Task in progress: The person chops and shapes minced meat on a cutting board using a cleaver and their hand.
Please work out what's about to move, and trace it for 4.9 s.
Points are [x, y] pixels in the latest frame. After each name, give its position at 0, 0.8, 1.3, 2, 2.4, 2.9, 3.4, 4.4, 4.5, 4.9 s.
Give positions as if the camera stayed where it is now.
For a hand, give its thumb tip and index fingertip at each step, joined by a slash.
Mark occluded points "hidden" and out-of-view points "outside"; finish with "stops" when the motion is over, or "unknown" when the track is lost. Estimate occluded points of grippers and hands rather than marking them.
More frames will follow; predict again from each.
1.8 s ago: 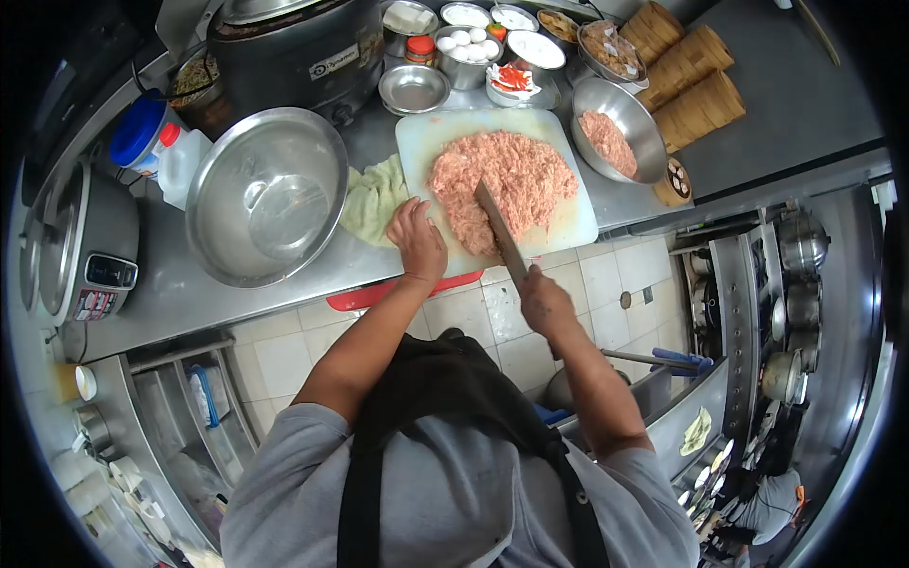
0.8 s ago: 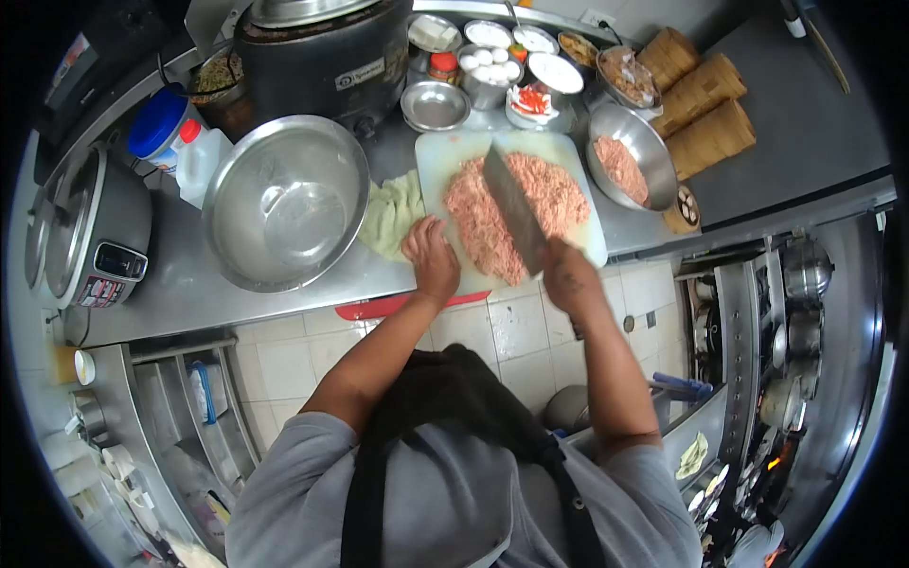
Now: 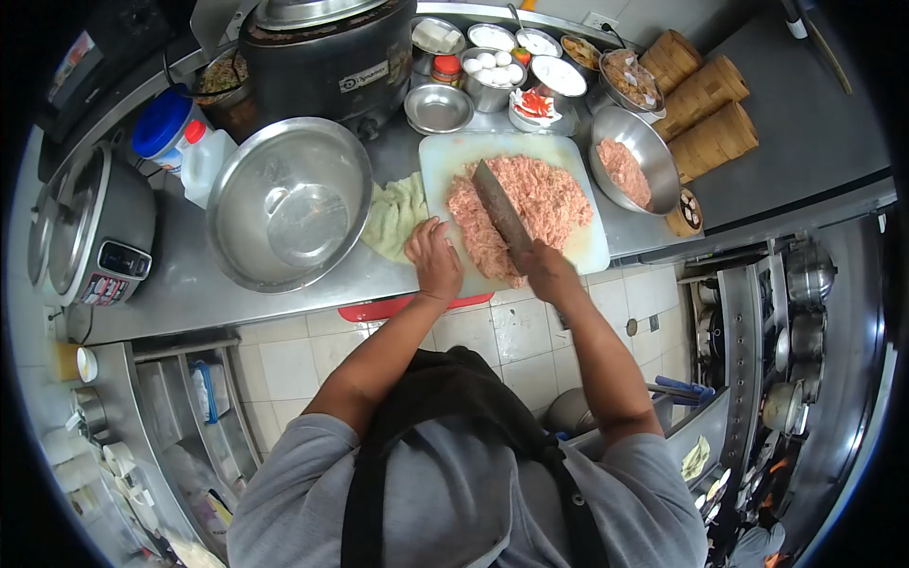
steel cleaver: [503, 213] [497, 180] [493, 221] [581, 198] [550, 229] [542, 213] [508, 200] [478, 229] [486, 236] [490, 232]
left hand: [448, 243]/[446, 223] [446, 244]/[443, 223] [447, 245]/[444, 224] [432, 251]/[428, 231] [432, 255]/[427, 235] [409, 263]/[404, 242] [405, 267]/[401, 249] [404, 266]/[399, 247] [397, 263]/[392, 243] [389, 266]/[384, 247]
right hand: [533, 247]/[538, 246] [516, 231]/[523, 231] [521, 257]/[529, 258] [600, 273]/[605, 278] [574, 294]/[578, 298] [561, 287]/[566, 291] [522, 274]/[531, 278] [505, 270]/[513, 268] [514, 265]/[522, 267] [520, 268]/[527, 271]

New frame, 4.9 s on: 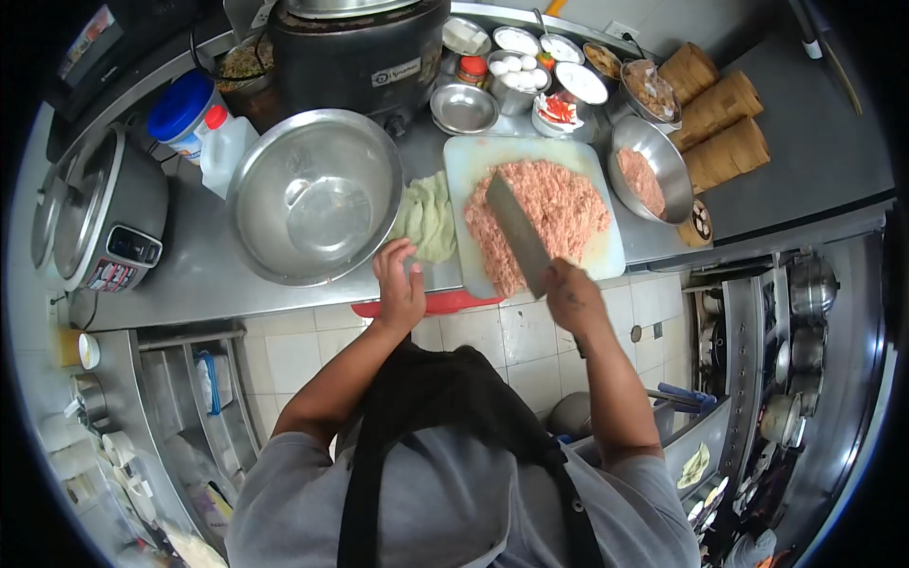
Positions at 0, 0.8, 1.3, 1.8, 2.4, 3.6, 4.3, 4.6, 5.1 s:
steel cleaver: [518, 234] [524, 223] [533, 238] [518, 279] [531, 236] [591, 194] [642, 224] [648, 215] [648, 220]
flat pile of pink minced meat: [538, 217] [538, 217] [538, 217] [538, 217] [553, 199] [531, 189] [570, 199] [580, 201] [588, 206]
left hand: [416, 263]/[412, 244] [424, 262]/[423, 242] [436, 266]/[434, 250] [442, 254]/[438, 237] [449, 243]/[446, 220] [501, 246]/[508, 217] [555, 267]/[555, 262] [562, 246]/[563, 244] [563, 217]/[563, 199]
right hand: [547, 271]/[552, 274] [552, 253]/[557, 256] [559, 287]/[566, 292] [555, 329]/[567, 332] [573, 267]/[586, 268] [609, 243]/[618, 262] [655, 267]/[654, 285] [661, 257]/[659, 271] [661, 260]/[658, 276]

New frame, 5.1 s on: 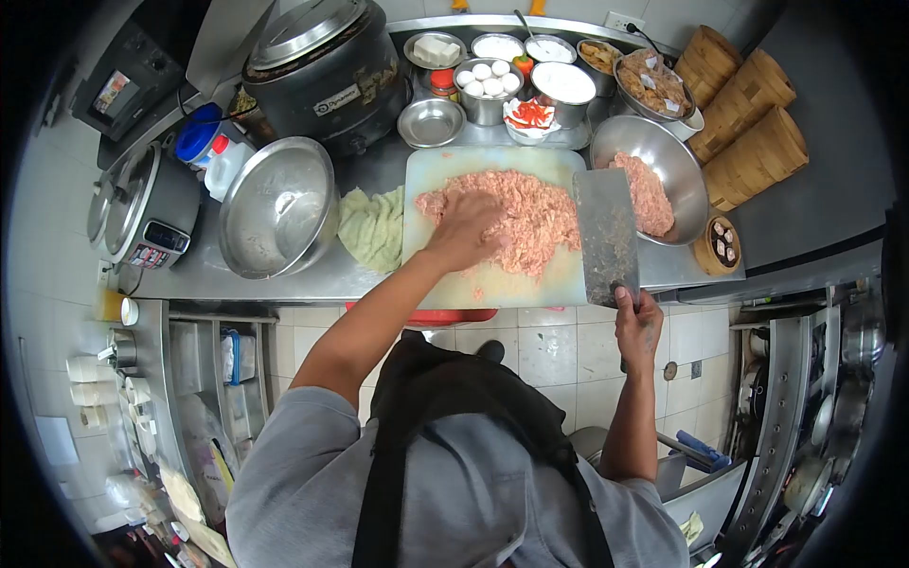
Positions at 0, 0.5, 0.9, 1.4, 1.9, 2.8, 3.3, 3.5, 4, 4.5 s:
steel cleaver: [606, 236] [600, 246] [544, 244] [445, 231] [441, 217] [445, 242] [459, 193] [445, 232] [471, 180] [466, 248]
flat pile of pink minced meat: [511, 217] [516, 219] [488, 220] stops
left hand: [498, 231]/[499, 211] [476, 198]/[470, 183] [409, 177]/[421, 162] [338, 227]/[360, 222] [333, 267]/[348, 265] [328, 276]/[343, 276] stops
right hand: [620, 288]/[619, 308] [613, 296]/[610, 314] [562, 310]/[565, 315] [466, 269]/[476, 270] [449, 274]/[464, 273] [458, 282]/[471, 277] [458, 265]/[470, 267] [461, 274]/[474, 273] [458, 263]/[472, 264] [478, 289]/[488, 291]

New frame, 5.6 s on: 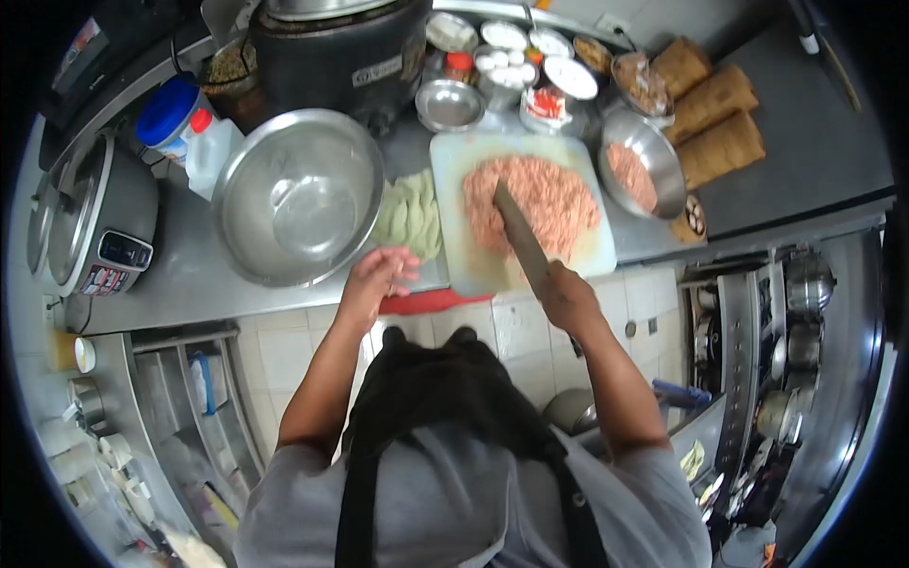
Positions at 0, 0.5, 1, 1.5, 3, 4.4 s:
steel cleaver: [521, 237] [548, 178] [510, 215] [521, 205] [559, 227] [575, 234]
left hand: [396, 253]/[407, 250] [397, 256]/[407, 254] [395, 255]/[406, 252] [388, 259]/[399, 257] [429, 262]/[437, 260] [431, 251]/[440, 248]
right hand: [544, 276]/[549, 275] [564, 249]/[570, 251] [531, 246]/[536, 243] [545, 258]/[550, 258] [583, 289]/[588, 291] [579, 296]/[587, 292]

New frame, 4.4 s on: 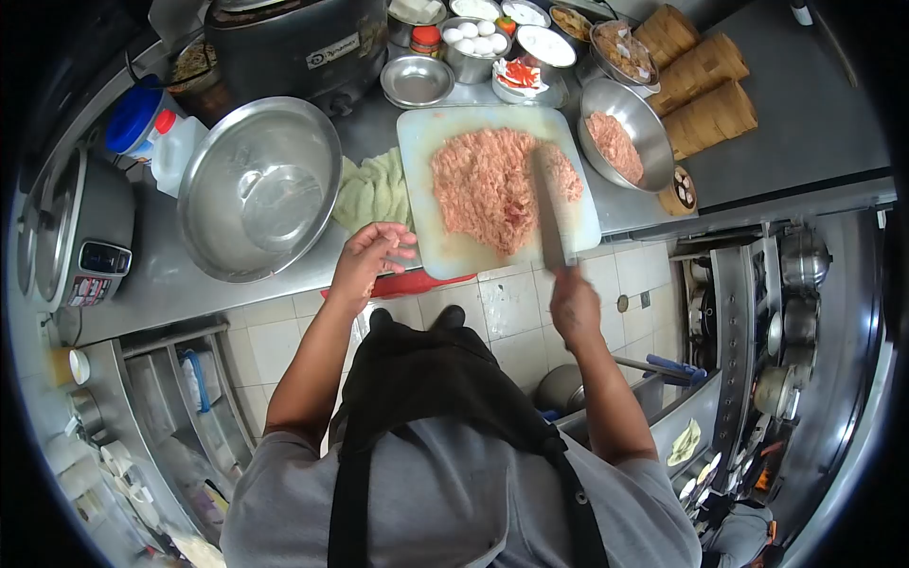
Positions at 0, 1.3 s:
steel cleaver: [551, 207] [528, 198]
right hand: [557, 273]/[567, 269] [553, 241]/[559, 243]

